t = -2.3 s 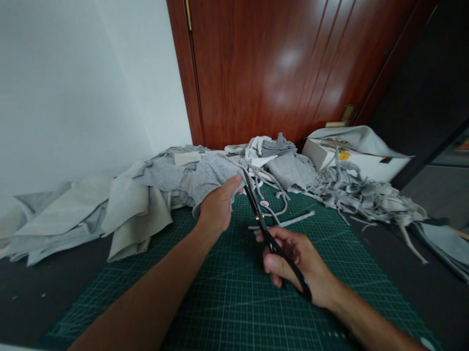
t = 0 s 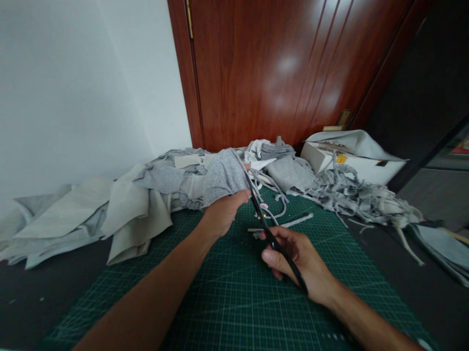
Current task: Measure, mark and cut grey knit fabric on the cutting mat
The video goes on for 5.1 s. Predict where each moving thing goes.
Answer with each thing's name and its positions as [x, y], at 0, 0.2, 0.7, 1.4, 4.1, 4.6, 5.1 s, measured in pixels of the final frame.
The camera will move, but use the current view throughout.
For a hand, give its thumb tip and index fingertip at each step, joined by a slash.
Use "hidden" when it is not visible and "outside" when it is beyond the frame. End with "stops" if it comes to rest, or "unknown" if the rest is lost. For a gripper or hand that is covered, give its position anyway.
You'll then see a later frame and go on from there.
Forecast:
left hand: [255, 189]/[256, 180] [254, 190]/[257, 179] [253, 188]/[251, 173] [256, 189]/[253, 165] unknown
right hand: [257, 258]/[260, 244] [258, 257]/[261, 246] [260, 250]/[262, 246] [259, 248]/[262, 246] [257, 255]/[263, 243] [258, 252]/[263, 243] [258, 249]/[262, 244]

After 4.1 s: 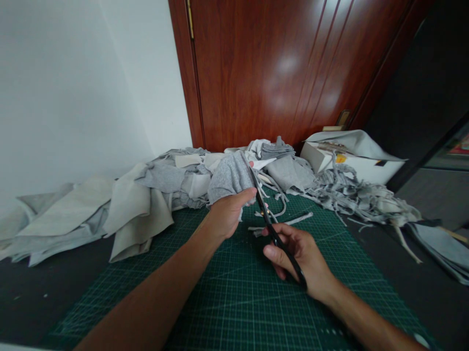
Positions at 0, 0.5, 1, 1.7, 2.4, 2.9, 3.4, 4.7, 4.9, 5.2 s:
grey knit fabric piece: hidden [231, 178] [231, 177] [237, 181] [237, 180] [237, 180] [234, 180] [234, 184] stops
right hand: [258, 252]/[263, 241] [259, 249]/[263, 240] [259, 246]/[262, 242] [263, 243]/[265, 239] [260, 243]/[264, 237] [258, 246]/[264, 239] [259, 244]/[262, 238] [262, 243]/[263, 237] [262, 244]/[264, 238] [261, 248]/[265, 238]

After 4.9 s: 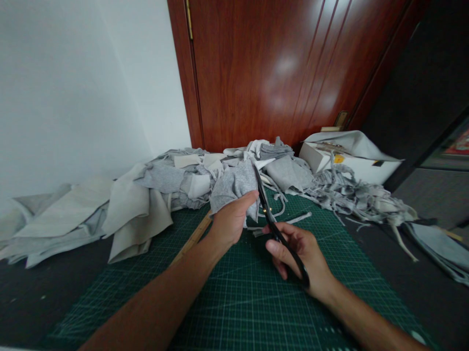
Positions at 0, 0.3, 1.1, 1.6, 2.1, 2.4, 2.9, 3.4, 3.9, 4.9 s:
left hand: [263, 190]/[264, 194] [264, 194]/[268, 198] [263, 197]/[268, 211] [261, 199]/[266, 214] [259, 202]/[261, 214] [258, 205]/[258, 214] [259, 205]/[260, 214] [261, 208]/[262, 219] [262, 208]/[262, 217] [258, 188]/[257, 188]

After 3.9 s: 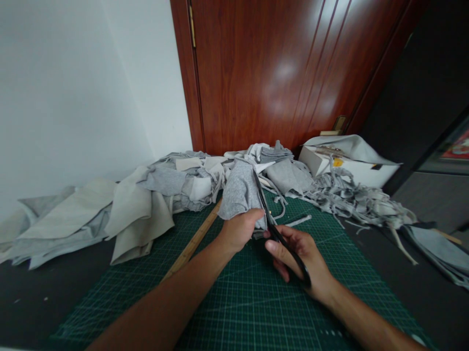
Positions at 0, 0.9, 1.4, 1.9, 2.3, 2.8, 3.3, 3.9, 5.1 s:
grey knit fabric piece: [240, 192] [239, 190] [234, 187] [237, 196] [236, 188] [233, 184] [234, 188] [235, 189] [240, 193]
left hand: [262, 210]/[263, 220] [259, 191]/[258, 191] [250, 189]/[242, 178] [242, 174]/[243, 176] [249, 183]/[243, 173] [252, 184]/[242, 181] [257, 194]/[254, 197] [257, 196]/[250, 195] [260, 197]/[260, 202]
right hand: [261, 247]/[264, 241] [262, 242]/[264, 240] [260, 243]/[261, 241] [255, 255]/[260, 245] [256, 252]/[260, 245] [257, 254]/[262, 245] [260, 250]/[263, 243] [262, 245]/[263, 243] [262, 245]/[267, 240]

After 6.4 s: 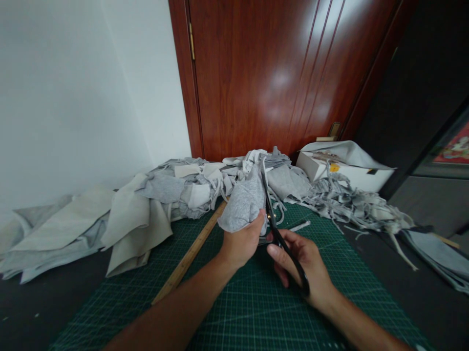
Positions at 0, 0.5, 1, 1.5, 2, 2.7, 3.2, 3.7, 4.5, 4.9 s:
grey knit fabric piece: [243, 202] [244, 203] [241, 200] [245, 214] [229, 196] [239, 201] [240, 201] [244, 203] stops
left hand: [261, 209]/[262, 206] [263, 209]/[264, 206] [260, 204]/[254, 203] [251, 190]/[248, 199] [254, 196]/[250, 191] [260, 208]/[260, 220] [262, 210]/[264, 228] [265, 215]/[269, 234] [268, 218]/[273, 235] [268, 219]/[273, 235]
right hand: [265, 246]/[267, 246] [265, 244]/[267, 246] [265, 244]/[267, 243] [260, 252]/[263, 248] [260, 261]/[263, 252] [269, 255]/[264, 250] [273, 253]/[267, 252] [275, 248]/[272, 253] [270, 247]/[269, 246] [268, 247]/[267, 245]

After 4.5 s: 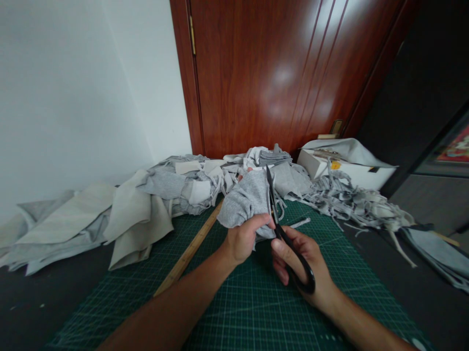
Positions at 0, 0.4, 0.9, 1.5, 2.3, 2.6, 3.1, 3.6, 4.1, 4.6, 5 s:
black tailor's scissors: [278, 228] [278, 226] [278, 227] [278, 225] [318, 197] [317, 197] [324, 194] [356, 191] [334, 195] [323, 203] [309, 221]
grey knit fabric piece: [245, 200] [245, 200] [246, 201] [246, 202] [271, 226] [266, 215] [278, 237] [281, 216] [258, 240] [272, 239] [250, 220]
left hand: [268, 214]/[273, 231] [267, 215]/[273, 231] [268, 217]/[274, 234] [268, 217]/[272, 234] [273, 218]/[272, 216] unknown
right hand: [269, 243]/[268, 242] [267, 243]/[267, 241] [267, 246]/[269, 240] [264, 241]/[271, 240] [300, 214]/[304, 205] [304, 208]/[306, 206] [304, 210]/[312, 201] [325, 198]/[338, 195] [312, 203]/[323, 204] [305, 210]/[313, 209] [308, 239]/[310, 231]

